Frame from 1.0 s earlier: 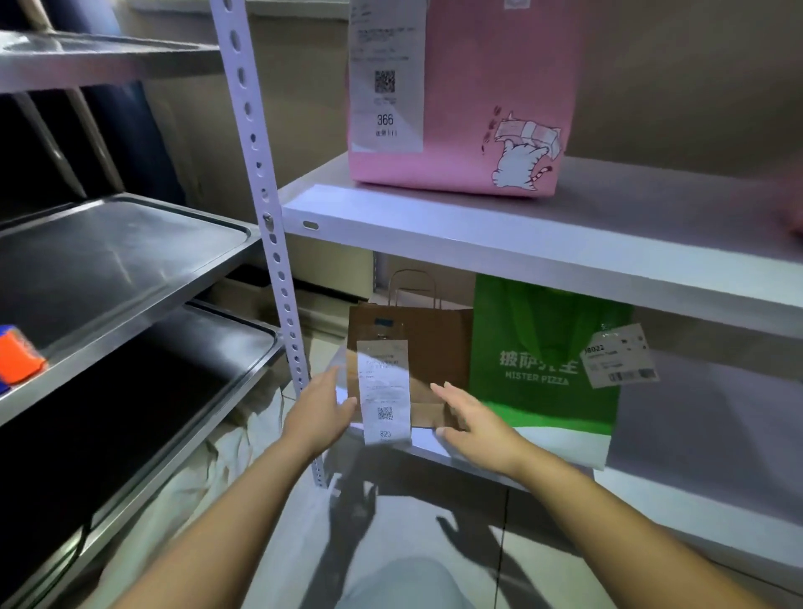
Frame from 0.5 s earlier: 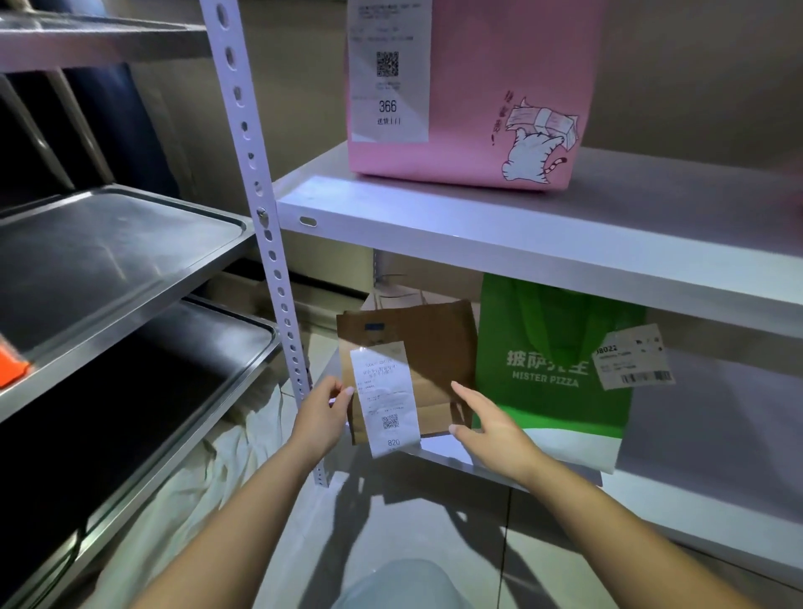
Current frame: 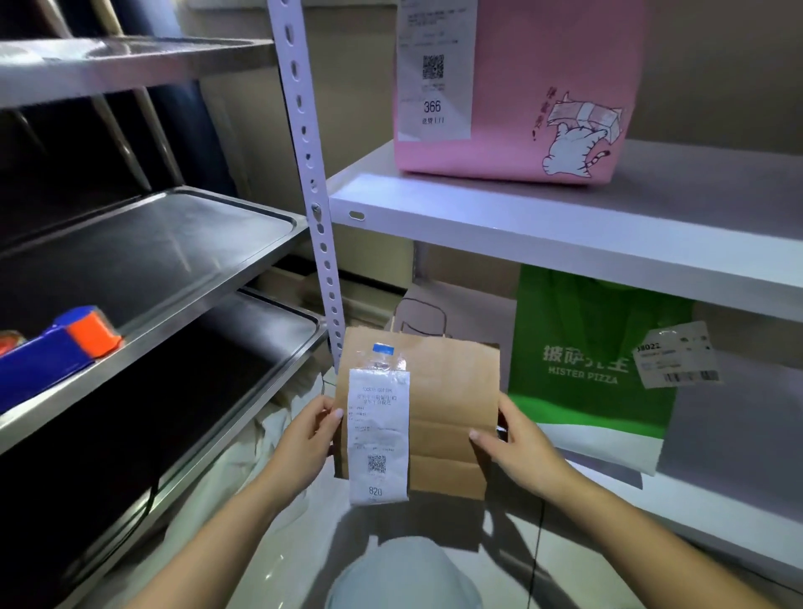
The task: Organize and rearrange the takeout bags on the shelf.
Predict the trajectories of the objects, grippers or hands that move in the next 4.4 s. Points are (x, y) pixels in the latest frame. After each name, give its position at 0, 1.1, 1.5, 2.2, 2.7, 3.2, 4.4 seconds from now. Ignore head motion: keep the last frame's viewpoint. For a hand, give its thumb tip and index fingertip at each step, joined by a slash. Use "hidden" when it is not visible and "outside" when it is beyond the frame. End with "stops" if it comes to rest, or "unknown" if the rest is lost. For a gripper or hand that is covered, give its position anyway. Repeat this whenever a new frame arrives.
brown paper bag with receipt: (418, 412) (433, 155) (714, 68) (785, 136) outside outside outside
plain pink bag with receipt: (517, 73) (517, 73) (517, 73) (517, 73) (517, 73) (504, 116) (512, 82)
left hand: (338, 410)/(342, 426) (225, 116)/(250, 159) outside/(517, 49) (631, 161)/(648, 136) (425, 137)/(397, 115) (412, 91)/(407, 75) (420, 113)/(397, 103)
right hand: (471, 430)/(468, 390) (573, 185)/(617, 96) outside outside outside outside (641, 123)/(654, 103)

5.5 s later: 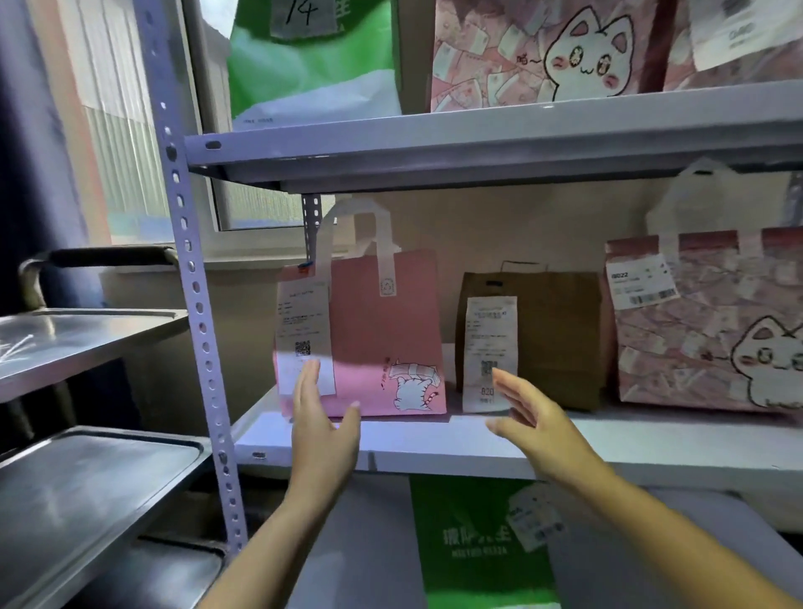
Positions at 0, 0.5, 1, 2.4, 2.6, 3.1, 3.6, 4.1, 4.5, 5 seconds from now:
green Mister Pizza bag: (483, 542) (483, 542) (483, 542) (483, 542) (483, 542) (483, 542) (483, 542) (483, 542) (483, 542) (456, 549)
left hand: (355, 401)/(317, 355) (519, 380)/(491, 348) (508, 388)/(483, 374) (631, 414)/(590, 347) (686, 416)/(638, 357) (719, 415)/(649, 361) (703, 416)/(644, 359) (595, 593)/(597, 527) outside/(426, 548) (427, 606)/(413, 567)
right hand: (482, 418)/(487, 365) (600, 378)/(603, 353) (590, 394)/(600, 370) (771, 402)/(771, 369) outside outside outside (728, 607)/(710, 559) outside/(567, 573) outside/(516, 576)

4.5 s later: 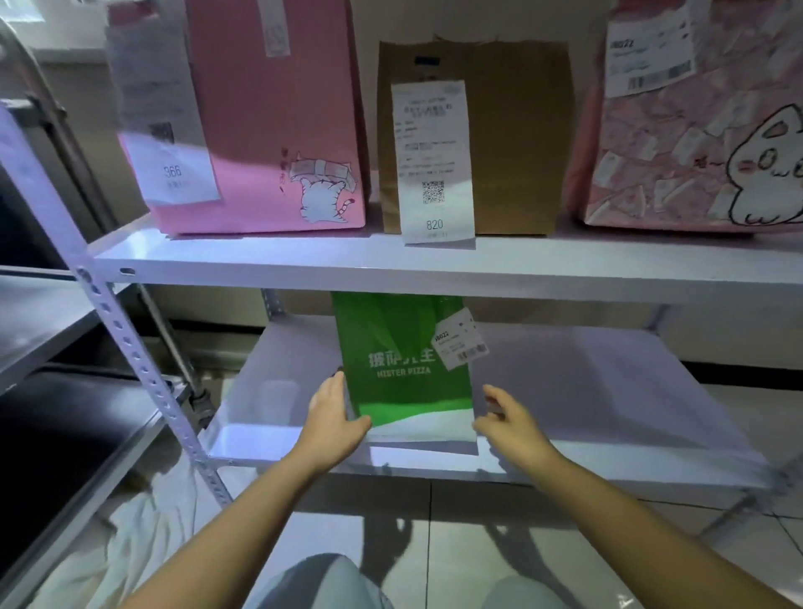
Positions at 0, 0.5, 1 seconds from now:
green Mister Pizza bag: (405, 367) (361, 366) (247, 370)
left hand: (368, 416)/(347, 368) (344, 415)/(337, 385) (246, 414)/(237, 376)
right hand: (474, 421)/(482, 386) (429, 427)/(433, 390) (323, 440)/(341, 394)

